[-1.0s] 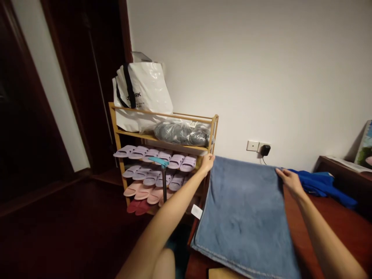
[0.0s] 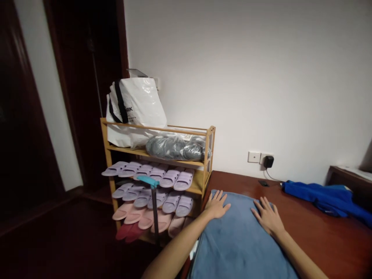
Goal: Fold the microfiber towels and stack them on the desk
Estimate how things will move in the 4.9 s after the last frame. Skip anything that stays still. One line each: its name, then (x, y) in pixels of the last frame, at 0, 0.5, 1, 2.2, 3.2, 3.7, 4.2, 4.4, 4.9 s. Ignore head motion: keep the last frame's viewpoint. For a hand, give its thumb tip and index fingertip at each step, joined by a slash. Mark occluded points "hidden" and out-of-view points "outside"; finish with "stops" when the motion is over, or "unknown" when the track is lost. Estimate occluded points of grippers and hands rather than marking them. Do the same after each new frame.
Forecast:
grey-blue microfiber towel: (239, 242) (239, 242) (242, 246) (246, 252) (233, 205) (232, 193) (235, 194) stops
left hand: (230, 204)/(226, 195) (218, 260)/(226, 239) outside/(209, 275) outside/(228, 267) (230, 239)/(233, 215) (226, 217)/(228, 199) (225, 212)/(226, 200) (225, 212)/(226, 198) unknown
right hand: (251, 210)/(254, 200) (261, 275)/(260, 244) unknown

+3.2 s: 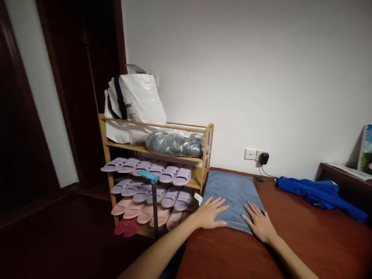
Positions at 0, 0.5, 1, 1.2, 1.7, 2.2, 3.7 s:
grey-blue microfiber towel: (231, 198) (229, 188) (232, 190) stops
royal blue microfiber towel: (301, 187) (301, 187) (301, 187) (301, 187) (301, 187) (299, 191) (286, 272)
left hand: (227, 228)/(230, 207) (224, 209)/(226, 193) (223, 205)/(224, 194) (223, 205)/(224, 193) unknown
right hand: (244, 217)/(244, 205) (239, 202)/(241, 194) (284, 208)/(286, 206) (300, 206)/(304, 203) (309, 203)/(315, 199) (313, 205)/(322, 200) outside/(278, 269)

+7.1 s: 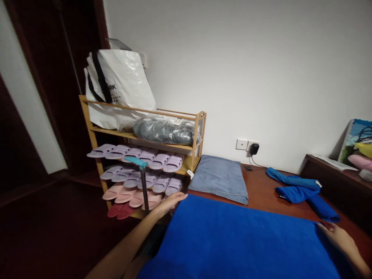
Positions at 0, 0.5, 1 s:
royal blue microfiber towel: (244, 244) (245, 234) (241, 223)

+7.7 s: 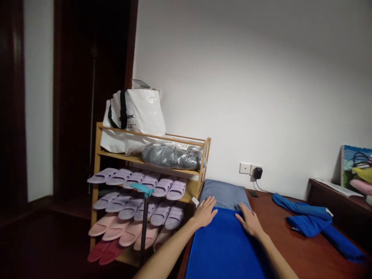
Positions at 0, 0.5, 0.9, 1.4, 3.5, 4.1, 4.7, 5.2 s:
grey-blue microfiber towel: (225, 195) (225, 195) (230, 206) (235, 230) outside hidden hidden outside
royal blue microfiber towel: (227, 246) (226, 262) outside outside (266, 249) (237, 238) (231, 245) (238, 258)
left hand: (215, 210)/(216, 203) (218, 217)/(217, 208) (220, 228)/(219, 217) (222, 268)/(222, 248) (215, 164)/(212, 164) (214, 185)/(212, 183) (224, 213)/(221, 203) (227, 243)/(228, 225)
right hand: (239, 214)/(240, 206) (237, 220)/(238, 212) (241, 232)/(243, 222) (252, 277)/(253, 253) (331, 195)/(327, 193) (265, 200)/(263, 202) (243, 217)/(245, 209) (254, 242)/(253, 224)

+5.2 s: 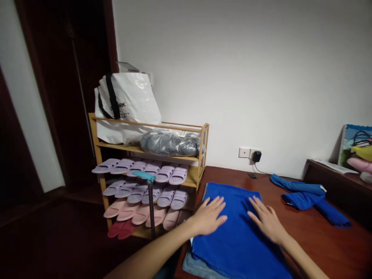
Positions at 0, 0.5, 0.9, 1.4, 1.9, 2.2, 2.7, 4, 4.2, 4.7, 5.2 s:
grey-blue microfiber towel: (201, 268) outside outside (237, 275) (236, 250) (235, 252) (234, 244) (235, 204) stops
royal blue microfiber towel: (235, 229) (234, 237) (234, 232) (233, 227) (233, 213) (233, 213) (232, 209) (230, 184) stops
rolled blue towel with white tag: (301, 201) (301, 201) (301, 201) (301, 201) (301, 201) (301, 201) (301, 201) (301, 201) (301, 201) (301, 201) (299, 212)
left hand: (225, 218)/(227, 203) (220, 265)/(227, 237) (215, 274)/(223, 241) (216, 275)/(222, 235) (219, 251)/(222, 224) (219, 256)/(222, 224) unknown
right hand: (251, 216)/(250, 201) (258, 264)/(252, 238) (263, 267)/(257, 241) outside/(255, 251) (262, 258)/(256, 233) (263, 260)/(257, 234) (260, 255)/(255, 229) (281, 204)/(285, 204) (280, 203)/(285, 208) (283, 205)/(287, 203) unknown

